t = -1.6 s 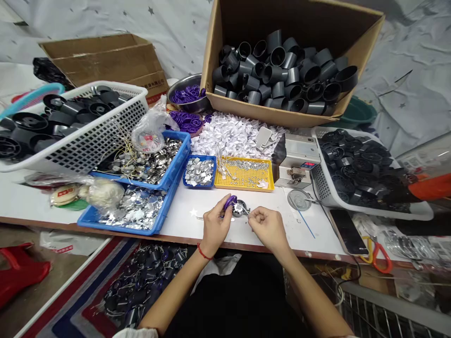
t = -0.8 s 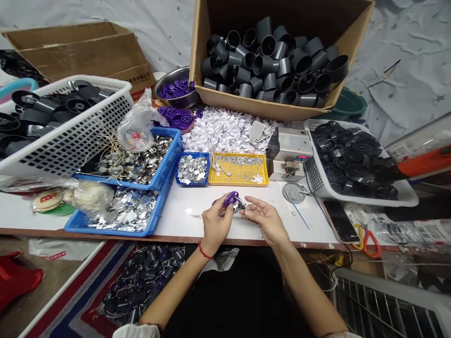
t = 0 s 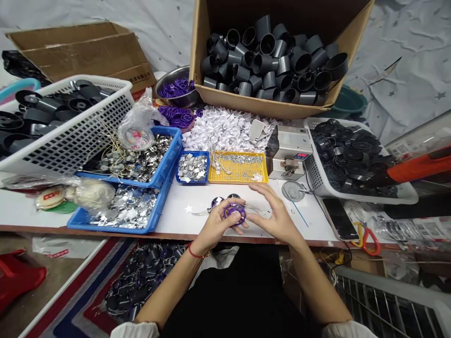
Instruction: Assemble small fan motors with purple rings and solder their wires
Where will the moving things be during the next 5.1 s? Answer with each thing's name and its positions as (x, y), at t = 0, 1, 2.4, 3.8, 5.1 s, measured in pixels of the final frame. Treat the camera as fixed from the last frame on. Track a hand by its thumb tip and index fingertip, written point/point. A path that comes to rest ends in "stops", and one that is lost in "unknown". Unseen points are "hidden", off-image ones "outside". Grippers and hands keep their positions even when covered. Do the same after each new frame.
purple plastic ring: (235, 213) (230, 212) (228, 192) (224, 197) (239, 208)
small dark fan motor with wires: (233, 198) (233, 198) (234, 205) (235, 208) (242, 214)
left hand: (243, 213)/(245, 204) (238, 216)/(238, 213) (230, 193)/(229, 188) (226, 197)/(223, 189) (243, 208)/(240, 200)
right hand: (245, 215)/(246, 190) (236, 221)/(238, 210) (249, 205)/(245, 205) (238, 206)/(239, 204) (248, 219)/(250, 220)

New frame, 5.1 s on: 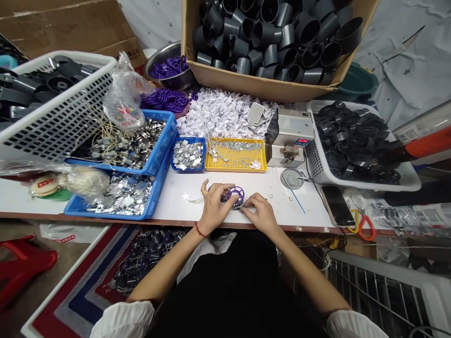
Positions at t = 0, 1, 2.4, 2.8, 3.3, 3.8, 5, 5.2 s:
purple plastic ring: (234, 195) (232, 195) (232, 202) (231, 202) (231, 202) (237, 183) (245, 182) (245, 181)
small dark fan motor with wires: (236, 201) (234, 199) (232, 207) (231, 207) (232, 207) (236, 187) (245, 187) (245, 186)
long orange and black electric tool: (426, 146) (426, 146) (426, 146) (436, 136) (449, 120) outside (340, 95) (339, 107)
left hand: (238, 195)/(235, 188) (235, 194)/(234, 187) (228, 208)/(230, 189) (227, 208)/(230, 193) (232, 206)/(231, 198) (242, 192)/(240, 182) (249, 189)/(247, 180) (248, 188)/(247, 179)
right hand: (243, 206)/(245, 207) (250, 213)/(239, 204) (230, 209)/(233, 195) (229, 210)/(233, 197) (231, 208)/(235, 201) outside/(445, 93) (253, 152)/(262, 152) (249, 158)/(258, 158)

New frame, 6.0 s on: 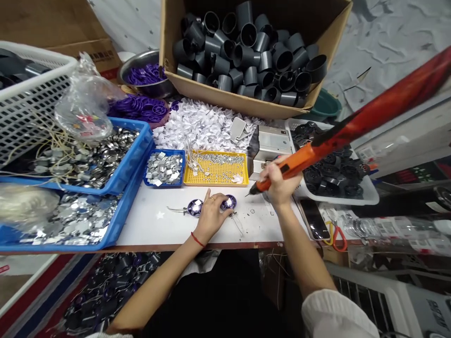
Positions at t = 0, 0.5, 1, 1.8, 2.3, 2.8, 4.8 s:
small fan motor with purple ring and wires: (196, 207) (196, 207) (196, 207) (212, 210) (212, 211) (215, 207) (214, 214)
long orange and black electric tool: (331, 141) (301, 138) (324, 150) (273, 150) (283, 167) (336, 125) (368, 153)
left hand: (233, 207)/(229, 200) (231, 206)/(230, 197) (231, 206)/(223, 186) (218, 213)/(210, 204) (215, 211)/(211, 206) (220, 212)/(216, 202) (214, 216)/(216, 210)
right hand: (266, 162)/(273, 162) (220, 186)/(229, 185) (261, 163)/(266, 164) (208, 188)/(220, 184) (203, 205)/(214, 202) (290, 138)/(300, 140) (244, 217)/(246, 215)

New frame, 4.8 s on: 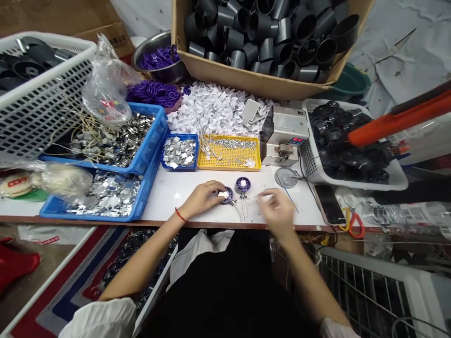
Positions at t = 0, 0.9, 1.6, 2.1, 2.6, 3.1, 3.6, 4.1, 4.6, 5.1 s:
thin blue brush: (291, 200) (291, 200) (298, 185) (298, 172) (304, 175) (313, 190) (250, 202) (244, 197) (227, 178) (219, 180)
left hand: (225, 196)/(227, 191) (229, 200)/(223, 187) (229, 197)/(227, 195) (229, 197)/(227, 194) (227, 198)/(227, 195) (231, 200)/(225, 195) stops
right hand: (255, 195)/(258, 193) (234, 208)/(233, 210) (293, 181)/(288, 180) (293, 167)/(287, 172) (314, 174)/(307, 174) (327, 189)/(315, 189) (259, 203)/(250, 204) (243, 194)/(238, 199) (220, 178)/(225, 185) (211, 179)/(216, 186)

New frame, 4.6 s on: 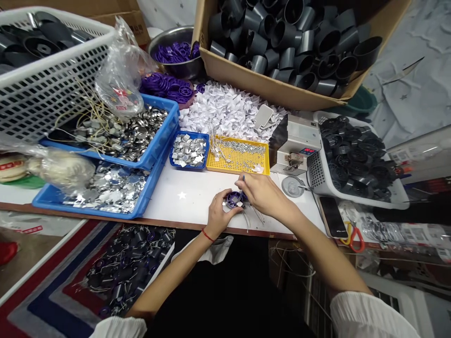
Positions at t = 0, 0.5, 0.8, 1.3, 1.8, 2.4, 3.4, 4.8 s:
purple plastic ring: (249, 190) (249, 190) (249, 190) (249, 190) (249, 190) (249, 190) (234, 195) (236, 195)
small dark fan motor with wires: (245, 198) (245, 198) (245, 198) (245, 198) (245, 198) (245, 198) (234, 196) (235, 197)
small fan motor with purple ring and wires: (233, 199) (231, 199) (234, 200) (234, 199) (234, 201) (193, 185) (189, 188) (189, 188)
thin blue brush: (242, 182) (234, 184) (259, 198) (251, 188) (241, 187) (316, 180) (312, 179) (321, 193)
left hand: (242, 207)/(231, 191) (241, 206)/(231, 191) (242, 207)/(231, 190) (238, 200)/(229, 188) (235, 196)/(228, 187) (208, 181)/(204, 171) (241, 201)/(237, 188) (238, 202)/(239, 199)
right hand: (236, 181)/(240, 189) (228, 181)/(231, 189) (260, 196)/(253, 201) (267, 197)/(259, 193) (250, 194)/(242, 189) (325, 179)/(316, 180) (319, 173)/(308, 177) (329, 194)/(318, 191)

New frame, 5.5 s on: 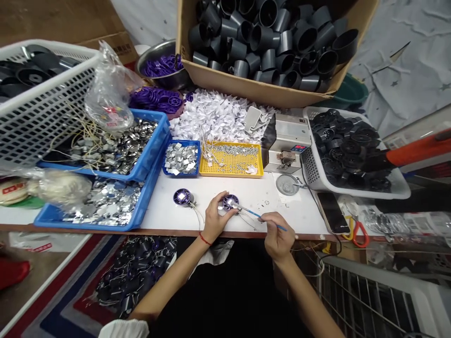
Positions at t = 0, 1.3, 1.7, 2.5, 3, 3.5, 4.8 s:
thin blue brush: (262, 218) (217, 182) (252, 202) (240, 189) (239, 187) (254, 198) (308, 187)
left hand: (237, 208)/(227, 192) (237, 209)/(222, 191) (239, 211)/(222, 190) (232, 199)/(223, 186) (233, 200)/(230, 185) (232, 199)/(230, 186) (237, 203)/(231, 187)
right hand: (269, 222)/(261, 221) (208, 181)/(215, 185) (255, 200)/(249, 206) (251, 191)/(241, 189) (250, 191)/(239, 186) (245, 218)/(243, 219) (314, 183)/(304, 186)

